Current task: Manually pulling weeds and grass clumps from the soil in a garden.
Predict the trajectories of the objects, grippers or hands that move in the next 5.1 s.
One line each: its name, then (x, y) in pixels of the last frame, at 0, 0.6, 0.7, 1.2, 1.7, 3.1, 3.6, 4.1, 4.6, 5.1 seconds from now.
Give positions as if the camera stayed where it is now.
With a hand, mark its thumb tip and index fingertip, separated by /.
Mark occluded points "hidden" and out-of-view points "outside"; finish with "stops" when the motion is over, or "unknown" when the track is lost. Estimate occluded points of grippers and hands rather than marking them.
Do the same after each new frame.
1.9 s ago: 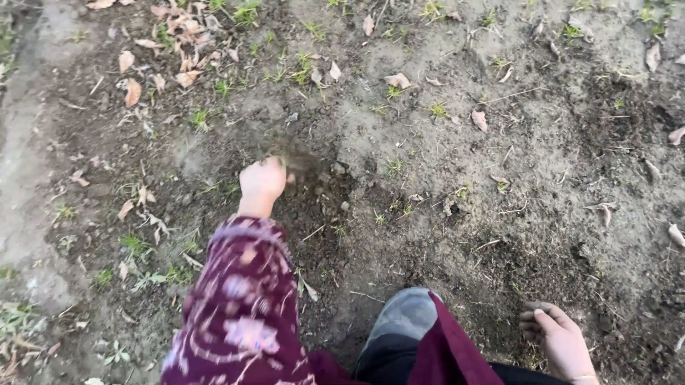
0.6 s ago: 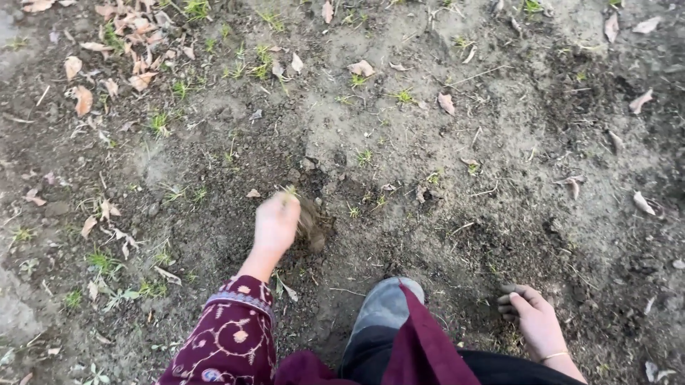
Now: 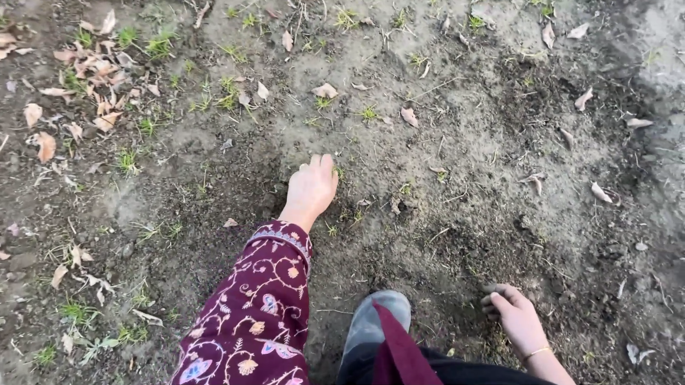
bunch of weeds with soil: (337, 174) (340, 170) (339, 172) (309, 145) (325, 95) hidden (366, 111) (353, 108) (339, 106) (325, 199)
left hand: (336, 174)/(327, 168) (340, 167)/(333, 180) (336, 164)/(330, 179) (304, 135)/(302, 152) (333, 93)/(313, 99) (361, 114)/(365, 118) (363, 92)/(355, 103) (361, 111)/(360, 122) (340, 106)/(332, 123) (329, 193)/(324, 197)
right hand: (494, 296)/(483, 292) (496, 297)/(483, 291) (499, 297)/(487, 291) (500, 294)/(487, 287) (506, 306)/(495, 302) (495, 294)/(482, 288) (491, 289)/(479, 284) (491, 286)/(478, 281) (488, 274)/(478, 268) (403, 176)/(411, 182)

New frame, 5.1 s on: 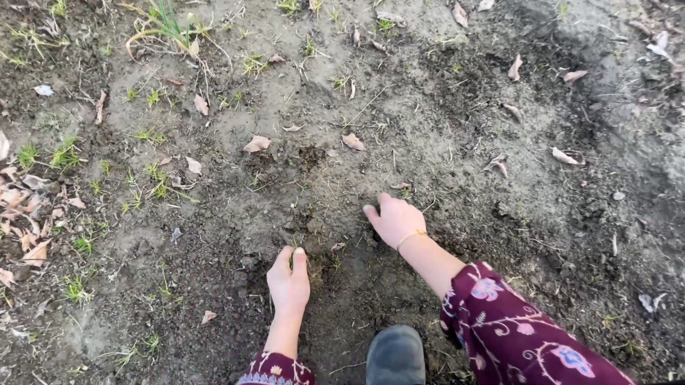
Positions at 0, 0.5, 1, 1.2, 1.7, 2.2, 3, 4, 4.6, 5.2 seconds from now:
bunch of weeds with soil: (298, 257) (304, 276) (310, 275) (307, 273) (303, 277) (302, 278) (293, 275) (287, 277) (287, 273) (345, 240)
left hand: (299, 250)/(297, 254) (288, 255)/(290, 260) (293, 255)/(294, 273) (291, 257)/(289, 267) (289, 260)/(294, 272) (283, 262)/(285, 274) (269, 261)/(271, 260) (266, 259)/(267, 256) (266, 256)/(266, 253) (329, 215)/(331, 207)
right hand: (367, 209)/(377, 208) (409, 216)/(419, 230) (399, 193)/(414, 198) (409, 185)/(414, 199) (466, 170)/(469, 176) (384, 222)/(391, 218) (404, 207)/(405, 214) (339, 281)/(345, 276) (319, 287)/(322, 286) (351, 216)/(351, 225)

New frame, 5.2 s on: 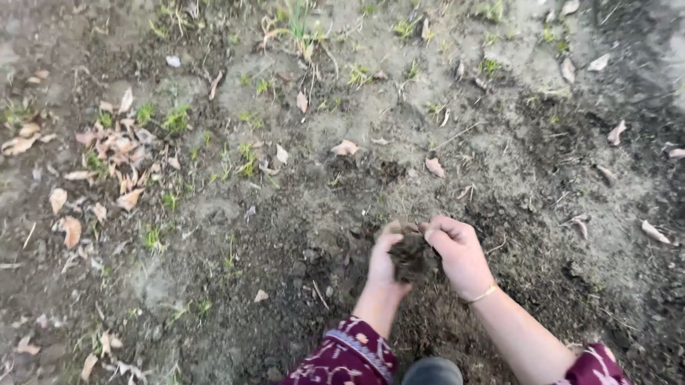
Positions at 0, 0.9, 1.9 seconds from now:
bunch of weeds with soil: (410, 257) (491, 185) (527, 214)
left hand: (400, 228)/(403, 221) (503, 155)/(487, 159) (518, 185)/(534, 201)
right hand: (430, 235)/(429, 244) (650, 168)/(644, 160) (557, 114)/(551, 119)

